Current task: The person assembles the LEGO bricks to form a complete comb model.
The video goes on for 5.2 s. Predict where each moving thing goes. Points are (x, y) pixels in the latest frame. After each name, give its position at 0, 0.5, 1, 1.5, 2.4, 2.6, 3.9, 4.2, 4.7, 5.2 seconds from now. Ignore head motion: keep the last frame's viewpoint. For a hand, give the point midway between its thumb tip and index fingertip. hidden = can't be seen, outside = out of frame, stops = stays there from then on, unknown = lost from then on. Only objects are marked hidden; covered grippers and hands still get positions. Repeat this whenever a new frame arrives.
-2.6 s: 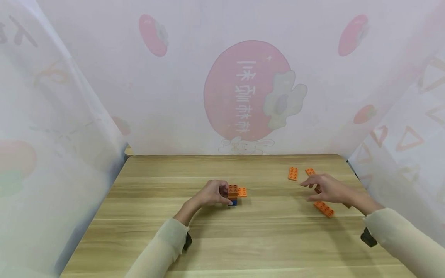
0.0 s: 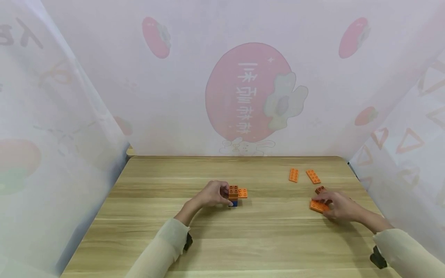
flat orange LEGO plate: (320, 207) (312, 201) (299, 196) (286, 193) (266, 186) (260, 184) (239, 188) stops
right hand: (307, 205) (299, 200) (287, 195) (275, 192) (255, 186) (249, 184) (230, 188) (229, 188) (227, 188) (225, 187)

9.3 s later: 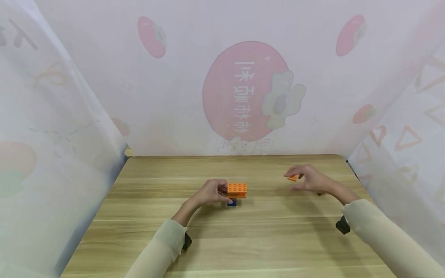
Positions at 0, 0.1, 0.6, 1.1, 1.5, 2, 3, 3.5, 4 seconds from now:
brown square LEGO brick: (321, 193) (321, 193) (321, 193) (321, 193) (321, 193) (320, 189) (319, 190) (316, 191) (308, 189)
right hand: (278, 182) (280, 182) (290, 181) (300, 185) (304, 187) (307, 189) (308, 190) (305, 191) (298, 189)

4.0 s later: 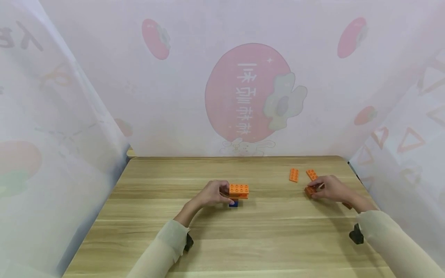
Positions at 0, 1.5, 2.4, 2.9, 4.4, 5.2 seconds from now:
brown square LEGO brick: (310, 190) (280, 182) (259, 181) (246, 180) (235, 186) (234, 185)
right hand: (300, 190) (270, 183) (249, 181) (236, 181) (224, 186) (224, 187)

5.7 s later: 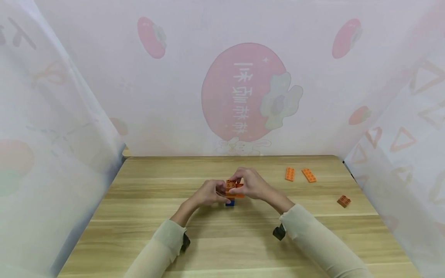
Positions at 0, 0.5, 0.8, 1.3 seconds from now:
right hand: (221, 186) (221, 186) (221, 186) (229, 182)

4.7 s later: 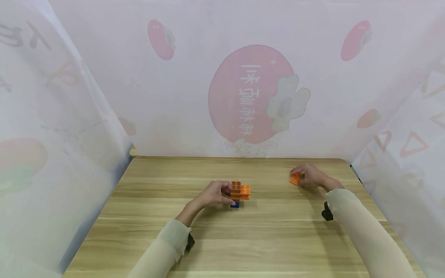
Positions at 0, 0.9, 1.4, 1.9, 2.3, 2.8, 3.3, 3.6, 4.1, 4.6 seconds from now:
flat orange LEGO plate: (296, 178) (294, 180) (293, 180) (292, 178) (290, 176) (283, 175) (276, 174) (271, 174) (263, 176) (254, 178)
right hand: (286, 179) (282, 181) (280, 181) (278, 179) (277, 177) (270, 176) (261, 176) (257, 176) (249, 177) (241, 179)

